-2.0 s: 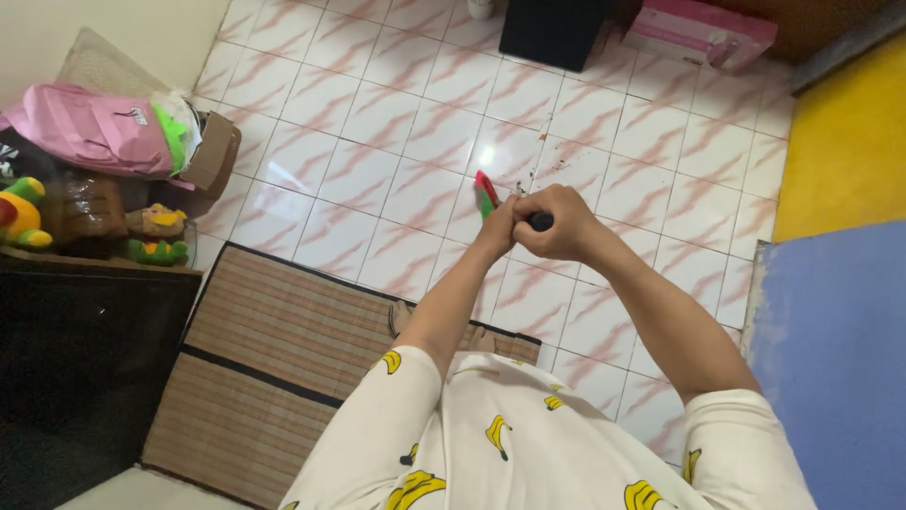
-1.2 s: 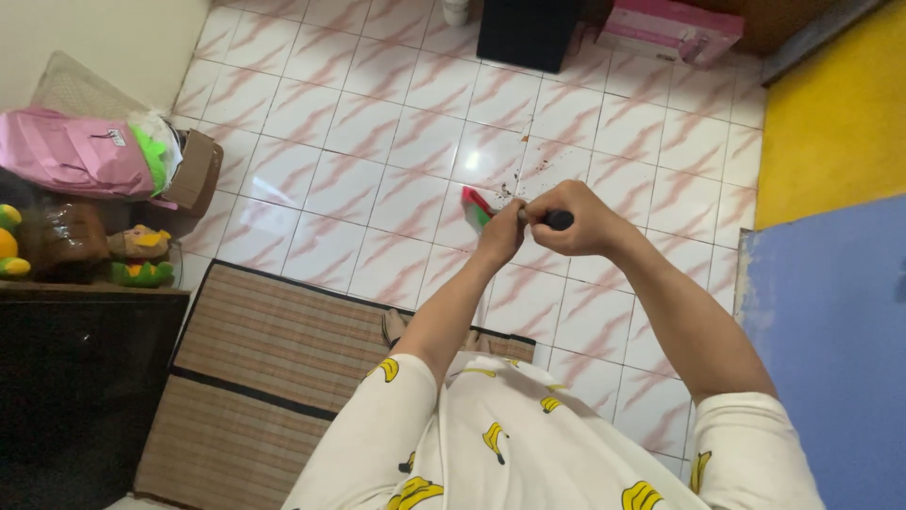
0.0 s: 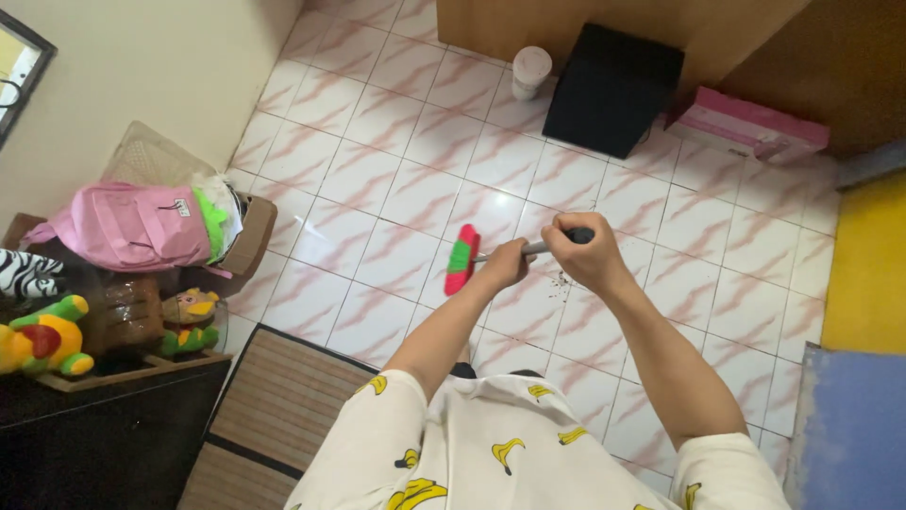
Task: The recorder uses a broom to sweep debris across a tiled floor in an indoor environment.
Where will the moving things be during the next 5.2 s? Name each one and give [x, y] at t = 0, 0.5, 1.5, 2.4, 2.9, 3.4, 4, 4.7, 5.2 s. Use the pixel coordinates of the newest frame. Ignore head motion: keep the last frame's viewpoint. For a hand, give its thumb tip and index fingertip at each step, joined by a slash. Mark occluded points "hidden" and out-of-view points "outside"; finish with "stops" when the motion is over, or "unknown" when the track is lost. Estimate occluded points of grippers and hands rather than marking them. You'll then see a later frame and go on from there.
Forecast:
broom with red and green head and grey handle: [490, 256] [451, 169] [567, 174] [557, 125] [604, 78] [616, 99] [614, 99] [644, 109] [652, 120]
left hand: [534, 255]/[526, 254] [487, 184]/[485, 169] [582, 195]/[584, 185] [577, 159]/[577, 155] [594, 128]/[610, 121] [612, 146]/[625, 139] [608, 146]/[615, 145] [646, 160]/[649, 151] [641, 166]/[654, 155]
right hand: [545, 231]/[561, 251] [531, 166]/[530, 180] [622, 134]/[623, 158] [612, 108]/[615, 124] [639, 103]/[636, 112] [667, 89]/[661, 104] [649, 113]/[644, 120] [686, 129]/[681, 137] [676, 139]/[673, 147]

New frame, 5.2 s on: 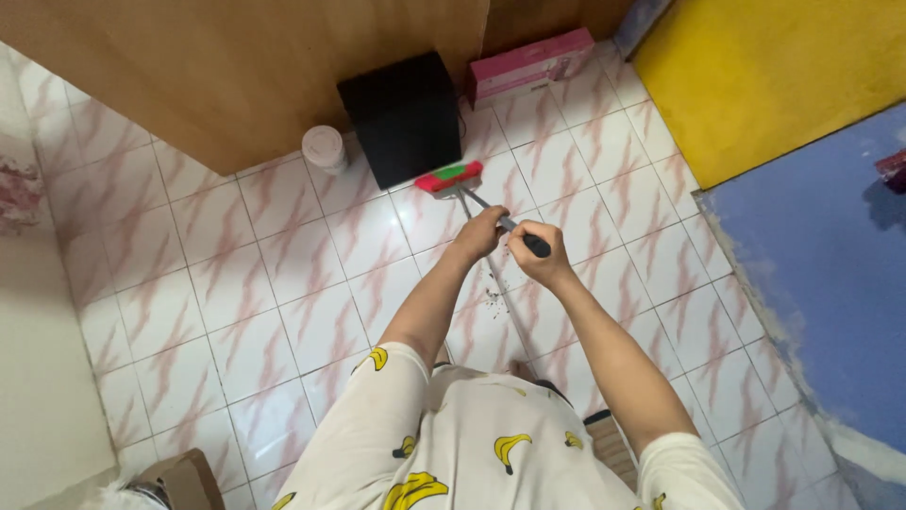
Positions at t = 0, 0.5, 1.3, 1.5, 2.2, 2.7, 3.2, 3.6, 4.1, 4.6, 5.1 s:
broom with red and green head and grey handle: [483, 205] [588, 305] [565, 339] [605, 362] [488, 333] [602, 384] [750, 445] [625, 425] [765, 475] [689, 366] [629, 309]
left hand: [504, 230]/[507, 213] [615, 304]/[619, 294] [572, 340]/[579, 329] [621, 360]/[629, 352] [502, 335]/[508, 326] [613, 379]/[620, 376] [741, 430]/[748, 424] [616, 410]/[618, 404] [751, 449]/[753, 443] [666, 363]/[682, 353] [625, 335]/[642, 319]
right hand: [514, 234]/[516, 242] [681, 320]/[681, 332] [663, 370]/[663, 384] [708, 387]/[711, 404] [566, 375]/[559, 385] [712, 420]/[714, 437] outside [749, 495]/[745, 504] outside [828, 489]/[830, 485] [704, 378]/[703, 381]

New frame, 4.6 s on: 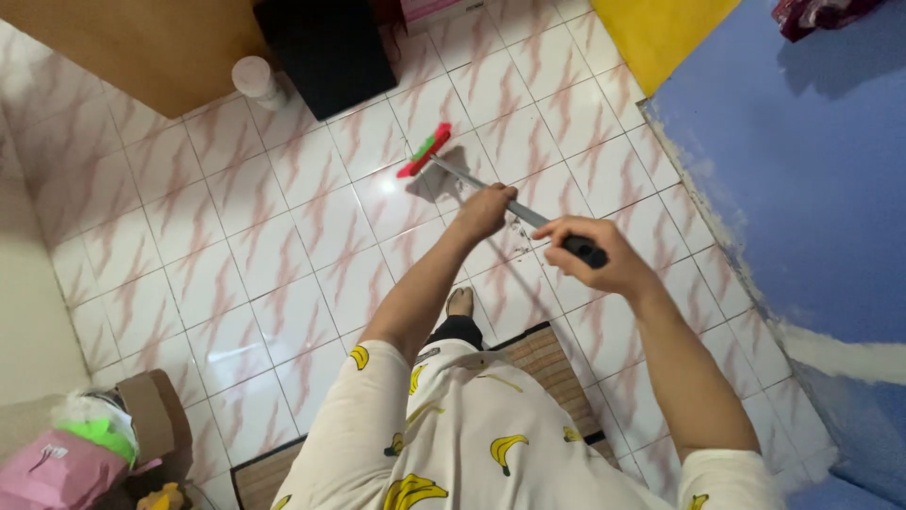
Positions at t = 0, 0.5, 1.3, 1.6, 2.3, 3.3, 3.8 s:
broom with red and green head and grey handle: [481, 187] [464, 160] [620, 220] [546, 195] [611, 260] [445, 77] [499, 116]
left hand: [497, 210]/[512, 199] [484, 201]/[497, 183] [635, 237]/[650, 230] [561, 222]/[569, 196] [630, 269]/[630, 248] [472, 119]/[470, 98] [541, 128]/[539, 122]
right hand: [549, 257]/[554, 255] [503, 203]/[504, 207] [715, 261]/[713, 270] [601, 253]/[601, 252] [666, 276]/[668, 283] [461, 101]/[464, 103] [545, 86]/[550, 97]

